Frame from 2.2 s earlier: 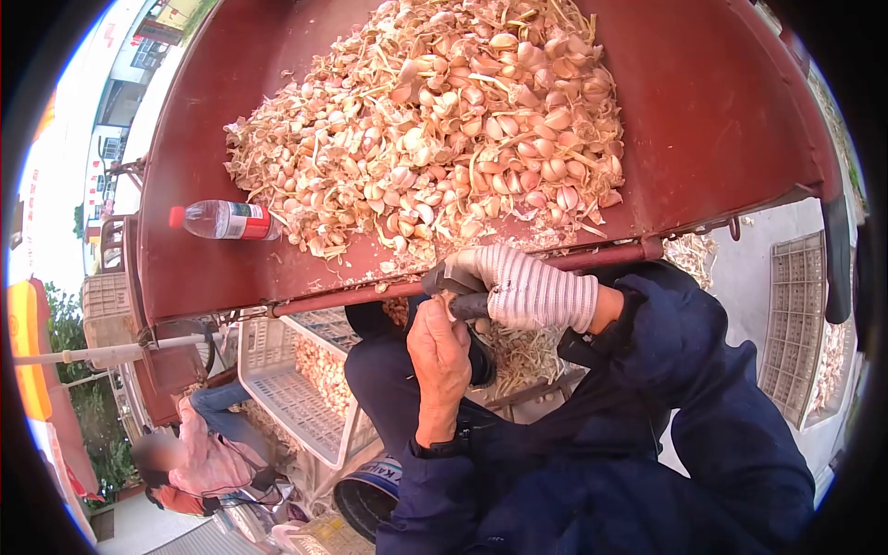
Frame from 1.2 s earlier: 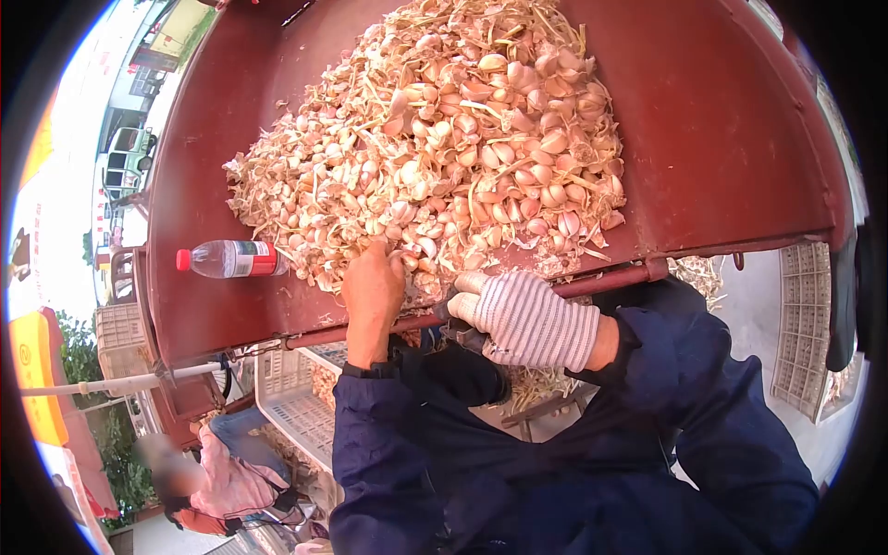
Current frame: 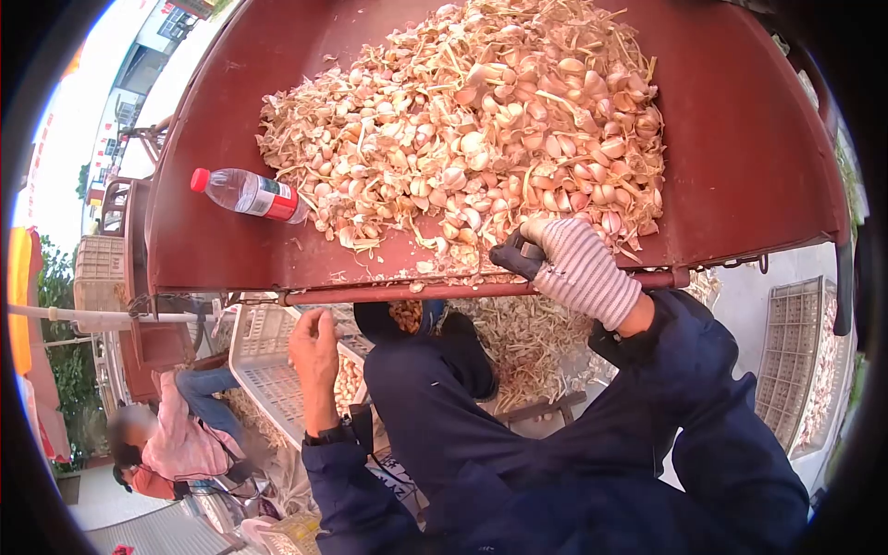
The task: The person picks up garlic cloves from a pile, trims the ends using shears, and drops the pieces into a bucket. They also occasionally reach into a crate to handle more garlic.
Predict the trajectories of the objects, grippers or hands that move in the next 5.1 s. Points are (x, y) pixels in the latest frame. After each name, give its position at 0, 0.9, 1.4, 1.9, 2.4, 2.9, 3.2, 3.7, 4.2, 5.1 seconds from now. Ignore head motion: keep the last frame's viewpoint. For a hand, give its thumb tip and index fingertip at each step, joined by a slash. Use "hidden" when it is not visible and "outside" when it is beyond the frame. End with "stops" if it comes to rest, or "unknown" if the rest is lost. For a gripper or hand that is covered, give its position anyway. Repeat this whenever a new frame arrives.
black-handled shears: (513, 258) (510, 264) (515, 273) (508, 294) (514, 301) (524, 316) (517, 312) (519, 326) (521, 321) (523, 318)
small bunch of garlic cloves: hidden (467, 269) (481, 274) (479, 287) (487, 291) (488, 303) (488, 311) hidden hidden hidden
left hand: (329, 316)/(332, 314) (461, 275)/(459, 249) (476, 285)/(469, 260) (475, 297)/(469, 273) (486, 299)/(486, 278) (491, 318)/(502, 299) (486, 319)/(491, 297) (436, 232)/(429, 240) (446, 221)/(436, 228) (471, 218)/(463, 214)
right hand: (498, 258)/(533, 257) (510, 270)/(520, 254) (511, 279)/(512, 255) (507, 301)/(510, 277) (521, 301)/(521, 286) (528, 315)/(533, 311) (534, 313)/(517, 297) (537, 329)/(535, 311) (525, 326)/(534, 305) (536, 317)/(538, 304)

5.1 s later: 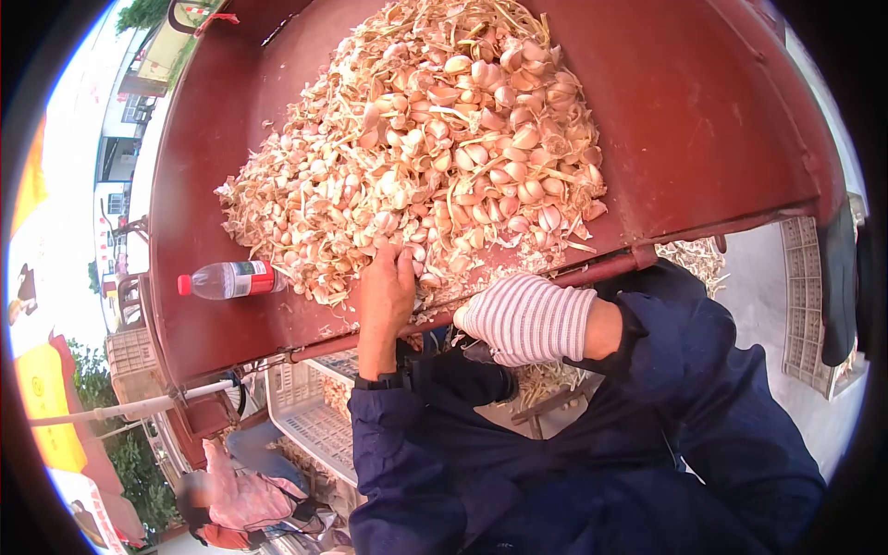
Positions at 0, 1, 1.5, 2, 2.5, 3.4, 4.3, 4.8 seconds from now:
black-handled shears: (472, 344) (460, 322) (459, 318) (461, 311) (453, 298) (465, 334) (475, 331) (459, 303)
small bunch of garlic cloves: hidden hidden (407, 310) (418, 305) (430, 300) (430, 335) (426, 315) (424, 305)
left hand: (410, 255)/(405, 251) (407, 278)/(402, 284) (382, 271)/(401, 265) (410, 249)/(398, 248) (437, 303)/(436, 291) (433, 338)/(446, 331) (435, 282)/(427, 269) (426, 285)/(425, 269)
right hand: (485, 340)/(486, 326) (479, 325)/(475, 306) (461, 318)/(473, 296) (466, 312)/(478, 291) (458, 307)/(466, 285) (484, 332)/(479, 318) (502, 337)/(508, 324) (458, 303)/(472, 285)

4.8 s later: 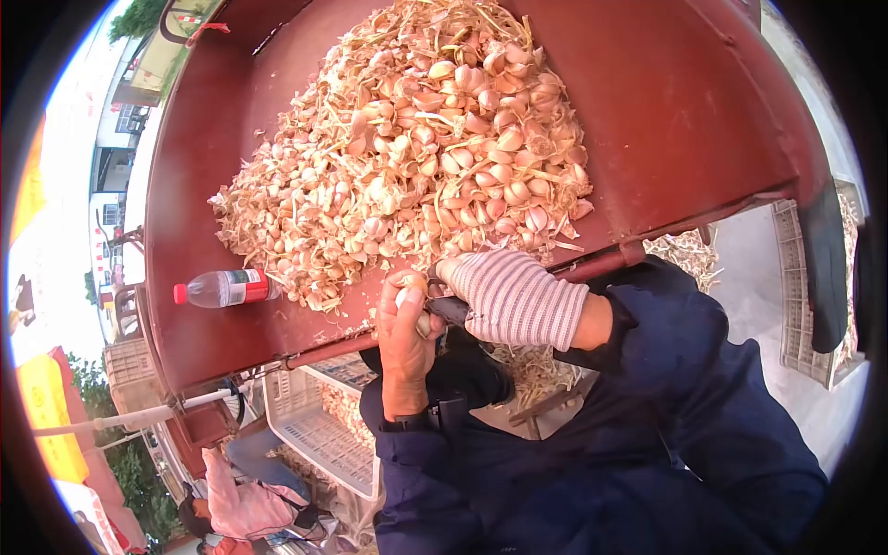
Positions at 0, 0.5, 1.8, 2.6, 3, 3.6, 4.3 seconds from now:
black-handled shears: (448, 305) (446, 306) (443, 311) (442, 311) (443, 317) (443, 319) (446, 332)
small bunch of garlic cloves: (413, 308) (342, 358) hidden hidden hidden hidden hidden
garlic clove: hidden hidden (347, 293) (408, 300) (408, 309) (410, 318) (400, 312)
left hand: (415, 289)/(414, 273) (322, 354)/(335, 343) (360, 287)/(344, 290) (410, 307)/(408, 287) (407, 315)/(411, 295) (397, 315)/(407, 298) (394, 314)/(404, 300)
right hand: (446, 305)/(460, 287) (438, 312)/(444, 284) (441, 318)/(456, 296) (448, 316)/(446, 299) (453, 321)/(448, 308) (451, 324)/(452, 310) (447, 340)/(459, 315)

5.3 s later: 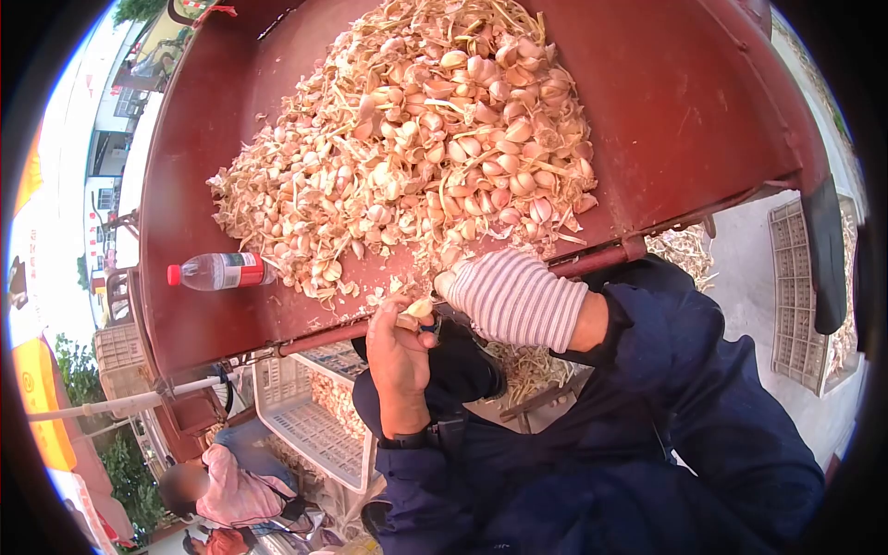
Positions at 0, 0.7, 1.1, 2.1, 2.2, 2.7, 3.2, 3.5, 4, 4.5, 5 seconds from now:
black-handled shears: (450, 315) (458, 329) (456, 342) (459, 361) (458, 359) (447, 357) (448, 325) (440, 287) (443, 293) stops
garlic clove: (415, 311) (433, 317) (416, 341) (381, 522) (406, 520) hidden hidden hidden hidden hidden hidden
pale garlic cloves: hidden hidden hidden hidden hidden hidden hidden (374, 264) (411, 272) (410, 290) (408, 287)
left hand: (378, 297)/(404, 296) (425, 324)/(436, 310) (401, 342)/(426, 331) (380, 517)/(387, 524) (406, 515)/(414, 521) (292, 422)/(296, 415) (395, 222)/(373, 217) (366, 254)/(383, 258) (400, 273)/(415, 268) (396, 284)/(418, 275) (403, 286)/(418, 272)
right hand: (462, 301)/(470, 293) (472, 318)/(473, 309) (470, 339)/(458, 330) (474, 353)/(469, 341) (469, 354)/(466, 344) (461, 353)/(454, 335) (465, 322)/(454, 303) (439, 292)/(447, 274) (446, 300)/(447, 287) (448, 308)/(447, 294) (439, 302)/(447, 294)

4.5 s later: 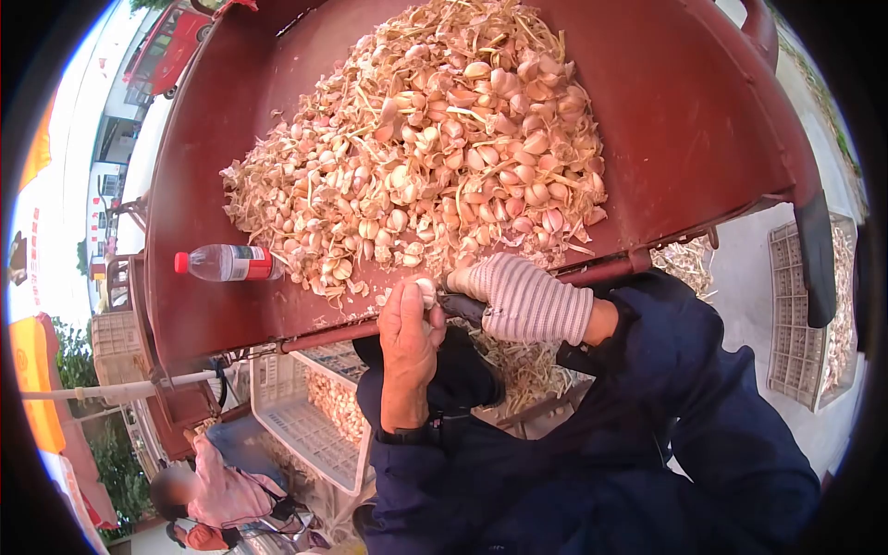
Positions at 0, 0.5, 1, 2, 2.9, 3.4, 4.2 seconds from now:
black-handled shears: (459, 302) (456, 301) (455, 300) (450, 276) (438, 310) (459, 257) (444, 298)
pale garlic cloves: (425, 290) (423, 287) (423, 290) (433, 293) hidden hidden (404, 293)
left hand: (412, 284)/(433, 276) (418, 286)/(433, 273) (409, 286)/(430, 280) (428, 296)/(458, 290) (417, 297)/(445, 298) (394, 254)/(395, 257) (393, 289)/(400, 287)
right hand: (462, 309)/(461, 296) (453, 304)/(460, 296) (459, 305)/(463, 293) (438, 294)/(430, 263) (440, 305)/(421, 286) (453, 262)/(448, 245) (449, 304)/(451, 282)

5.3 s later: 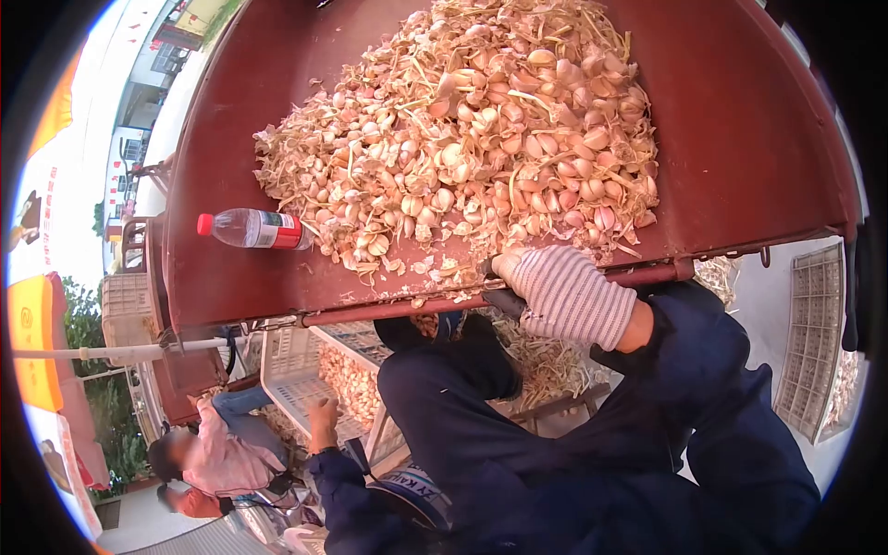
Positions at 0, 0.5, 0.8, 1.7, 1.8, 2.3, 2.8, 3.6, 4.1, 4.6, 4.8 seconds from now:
black-handled shears: (501, 291) (495, 291) (496, 295) (506, 292) (504, 299) (509, 301) (502, 280) (500, 296) (500, 299) (510, 306) (509, 328)
a few garlic cloves: hidden hidden (372, 261) (480, 276) (480, 281) (415, 300) (423, 260) (471, 286) (468, 289) (468, 305) (474, 297)
left hand: (330, 395)/(331, 396) (365, 244)/(357, 233) (389, 254)/(379, 244) (475, 288)/(471, 261) (471, 290)/(468, 263) (401, 260)/(417, 261) (427, 259)/(424, 256) (479, 295)/(478, 291) (457, 281)/(476, 269) (454, 287)/(473, 291) (467, 284)/(479, 287)
right hand: (493, 295)/(511, 280) (490, 295)/(511, 278) (491, 299)/(512, 281) (522, 287)/(521, 273) (518, 299)/(514, 286) (513, 306)/(527, 290) (503, 288)/(514, 268) (513, 299)/(512, 287) (499, 303)/(502, 293) (529, 308)/(524, 293) (523, 332)/(510, 318)

